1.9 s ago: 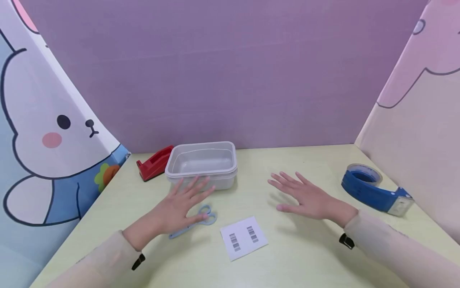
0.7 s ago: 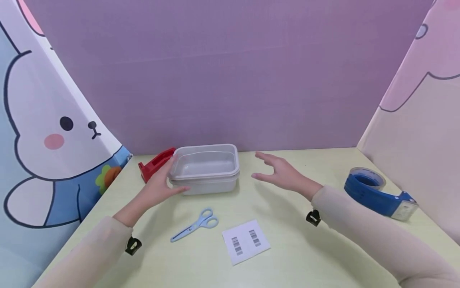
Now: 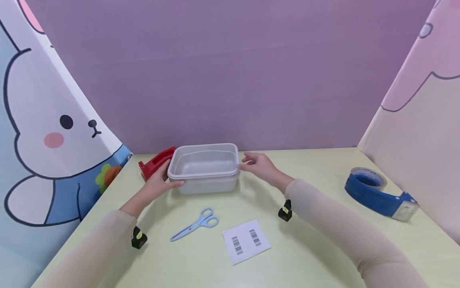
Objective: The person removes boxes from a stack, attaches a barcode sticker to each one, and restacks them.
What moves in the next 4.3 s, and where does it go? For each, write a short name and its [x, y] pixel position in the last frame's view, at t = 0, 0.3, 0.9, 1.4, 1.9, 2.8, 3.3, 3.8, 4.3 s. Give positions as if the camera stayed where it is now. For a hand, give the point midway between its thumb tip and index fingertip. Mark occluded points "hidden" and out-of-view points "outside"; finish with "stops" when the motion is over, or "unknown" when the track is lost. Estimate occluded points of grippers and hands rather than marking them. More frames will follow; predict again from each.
white plastic box: [204, 164] [204, 164] [204, 164] [204, 164] [204, 163] [204, 152] [218, 141] [238, 140] [265, 144]
right hand: [240, 159] [237, 161] [232, 161] [233, 162] [233, 159] [236, 148] [250, 138] [271, 137] [296, 140]

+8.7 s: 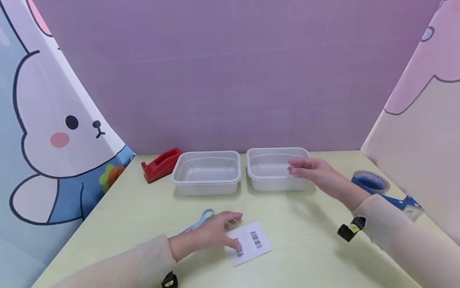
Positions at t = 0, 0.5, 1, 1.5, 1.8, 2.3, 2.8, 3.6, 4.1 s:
white barcode sticker: [239, 249] [238, 248] [237, 244] [236, 241] [235, 238] [234, 234] [234, 235] [234, 233] [235, 228]
white sticker backing sheet: [248, 243] [247, 243] [248, 243] [247, 241] [246, 238] [245, 236] [245, 237] [245, 234] [246, 230]
left hand: [241, 232] [242, 236] [242, 237] [242, 228] [242, 225] [243, 219] [243, 221] [243, 219] [245, 213]
right hand: [290, 168] [273, 185] [260, 203] [252, 218] [251, 219] [251, 220] [249, 220] [249, 218] [250, 213]

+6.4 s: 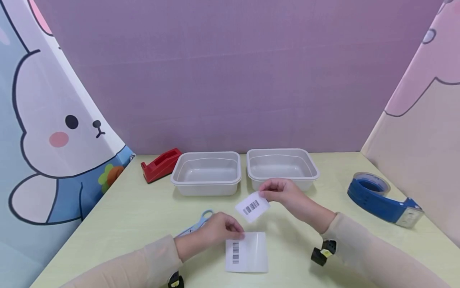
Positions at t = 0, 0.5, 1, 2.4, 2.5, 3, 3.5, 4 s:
white barcode sticker: [252, 207] [247, 201] [237, 200] [208, 195] [208, 194] [206, 192] stops
left hand: [242, 236] [243, 222] [227, 201] [198, 194] [198, 194] [196, 191] stops
right hand: [258, 195] [257, 192] [250, 193] [216, 195] [215, 194] [213, 190] stops

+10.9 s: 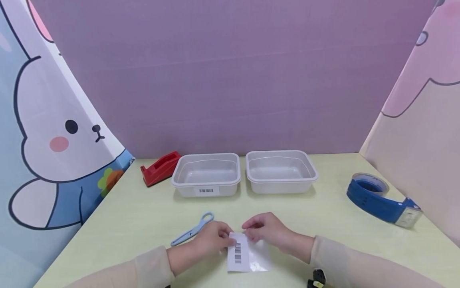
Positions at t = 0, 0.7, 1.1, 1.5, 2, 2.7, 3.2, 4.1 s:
white barcode sticker: [238, 253] [239, 241] [239, 242] [238, 236] [238, 227] [236, 214] [236, 213] [240, 206]
white sticker backing sheet: [249, 253] [248, 243] [249, 244] [246, 243] [245, 242] [242, 232] stops
left hand: [235, 241] [237, 229] [238, 230] [238, 233] [239, 236] [237, 228] [236, 228] [235, 235]
right hand: [243, 232] [247, 226] [246, 227] [246, 223] [247, 219] [249, 211] [249, 210] [252, 203]

